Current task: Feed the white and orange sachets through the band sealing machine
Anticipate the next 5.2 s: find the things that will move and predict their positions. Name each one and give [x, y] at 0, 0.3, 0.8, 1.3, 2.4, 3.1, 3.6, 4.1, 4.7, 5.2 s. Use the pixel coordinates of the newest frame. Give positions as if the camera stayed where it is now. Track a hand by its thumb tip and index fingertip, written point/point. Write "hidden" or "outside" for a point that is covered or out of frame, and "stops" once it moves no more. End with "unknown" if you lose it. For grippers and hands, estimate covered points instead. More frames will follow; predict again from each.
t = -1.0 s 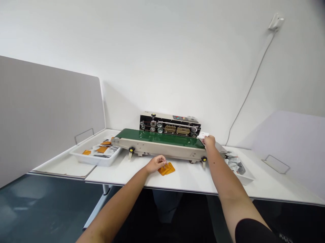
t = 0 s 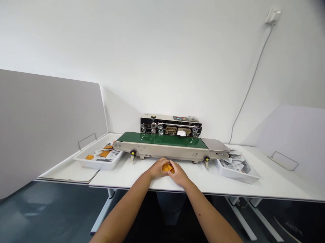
orange sachet: [167, 167] [166, 166] [171, 166] [171, 168] [210, 136] [186, 133] stops
orange sachet: hidden [171, 173] [171, 173] [171, 173] [171, 173] [171, 171] [170, 166] [171, 166] [171, 160] [178, 163]
left hand: [168, 172]/[171, 164] [166, 164]/[169, 157] [168, 163]/[169, 159] [168, 163]/[166, 160] [169, 163]/[166, 161] [171, 180]/[174, 166] [168, 162]/[169, 163] [168, 161]/[168, 160] [168, 163]/[168, 161] [169, 167]/[172, 161]
right hand: [169, 172]/[169, 160] [170, 171]/[169, 161] [174, 167]/[173, 160] [173, 166]/[172, 163] [209, 136]/[209, 136] [182, 153]/[181, 148] [172, 166]/[170, 162] [174, 165]/[174, 162] [172, 164]/[171, 162] [179, 164]/[178, 163]

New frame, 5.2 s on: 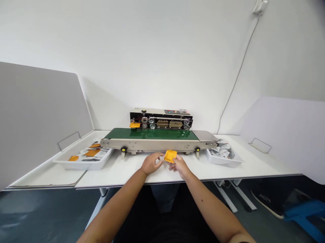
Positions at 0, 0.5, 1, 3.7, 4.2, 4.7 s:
orange sachet: [171, 157] [175, 160] hidden [161, 111] [161, 111] hidden
left hand: [162, 161]/[165, 155] [169, 157]/[166, 158] [166, 158]/[165, 159] unknown

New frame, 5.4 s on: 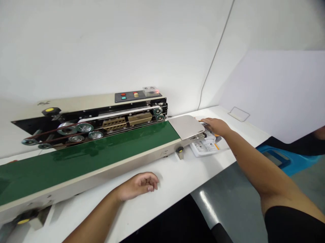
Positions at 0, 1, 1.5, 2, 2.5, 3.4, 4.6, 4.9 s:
bunch of white and orange sachets: [209, 128] [219, 125] [138, 211] [138, 215] [141, 210] outside outside outside
white sachet: hidden hidden hidden hidden hidden hidden [170, 163] [163, 157]
left hand: [154, 187]/[158, 184] [150, 185]/[153, 176] [150, 200]/[143, 209] [148, 229]/[147, 184] [138, 204]/[144, 191] [137, 211]/[142, 201] [126, 208]/[126, 197] [126, 208]/[125, 198]
right hand: [206, 126]/[200, 122] [220, 125]/[225, 116] [161, 190]/[153, 188] [150, 202]/[141, 186] [147, 199]/[143, 179] [154, 203]/[151, 187] [177, 124]/[176, 121] [171, 126]/[172, 124]

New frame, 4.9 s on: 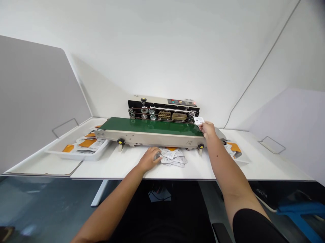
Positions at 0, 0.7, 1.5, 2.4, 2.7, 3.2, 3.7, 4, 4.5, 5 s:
white sachet: [199, 121] [201, 118] hidden [174, 119] [174, 119] [174, 119] [174, 119] [174, 119] [174, 119] hidden
white sachet: hidden hidden hidden hidden [173, 163] [175, 163] [182, 164] [180, 167] [205, 126] [190, 121]
left hand: [161, 158]/[162, 153] [160, 158]/[162, 153] [160, 158]/[162, 154] [165, 165]/[167, 155] [162, 162]/[166, 153] [162, 161]/[166, 156] [163, 162]/[170, 158] [161, 163]/[167, 160] [163, 162]/[164, 156] [162, 161]/[164, 155]
right hand: [200, 124]/[201, 123] [206, 118]/[207, 118] unknown

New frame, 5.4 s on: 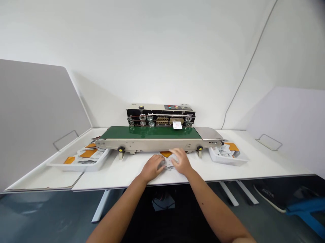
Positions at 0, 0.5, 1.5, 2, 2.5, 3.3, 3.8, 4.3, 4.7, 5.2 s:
white sachet: hidden hidden [175, 171] [174, 170] [171, 169] [206, 122] [187, 124] stops
left hand: [165, 167]/[166, 162] [165, 167]/[167, 161] [163, 165]/[164, 165] [163, 165]/[161, 164] [163, 165]/[163, 163] [161, 163]/[160, 160] [163, 166]/[165, 159] [165, 168]/[168, 162] [161, 162]/[164, 160] [161, 162]/[162, 156]
right hand: [173, 158]/[171, 149] [172, 165]/[167, 159] [173, 166]/[171, 164] [172, 165]/[171, 162] [172, 165]/[172, 163] [204, 125]/[205, 124] [191, 130]/[191, 128] [165, 166]/[163, 158] [164, 164]/[163, 157] [172, 159]/[169, 156]

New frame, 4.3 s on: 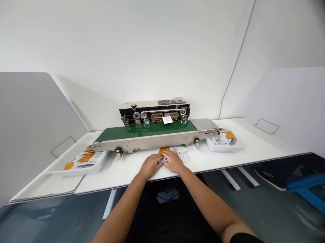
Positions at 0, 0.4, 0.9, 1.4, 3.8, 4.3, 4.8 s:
white sachet: hidden [161, 159] [163, 158] [158, 161] hidden [157, 120] [157, 120]
left hand: [163, 164]/[165, 158] [158, 159]/[161, 156] [158, 159]/[158, 153] [154, 155]/[155, 154] [155, 157]/[156, 157] [156, 159]/[157, 158] [162, 168]/[164, 154]
right hand: [162, 161]/[160, 154] [162, 160]/[160, 153] [168, 154]/[166, 151] [163, 163]/[162, 152] unknown

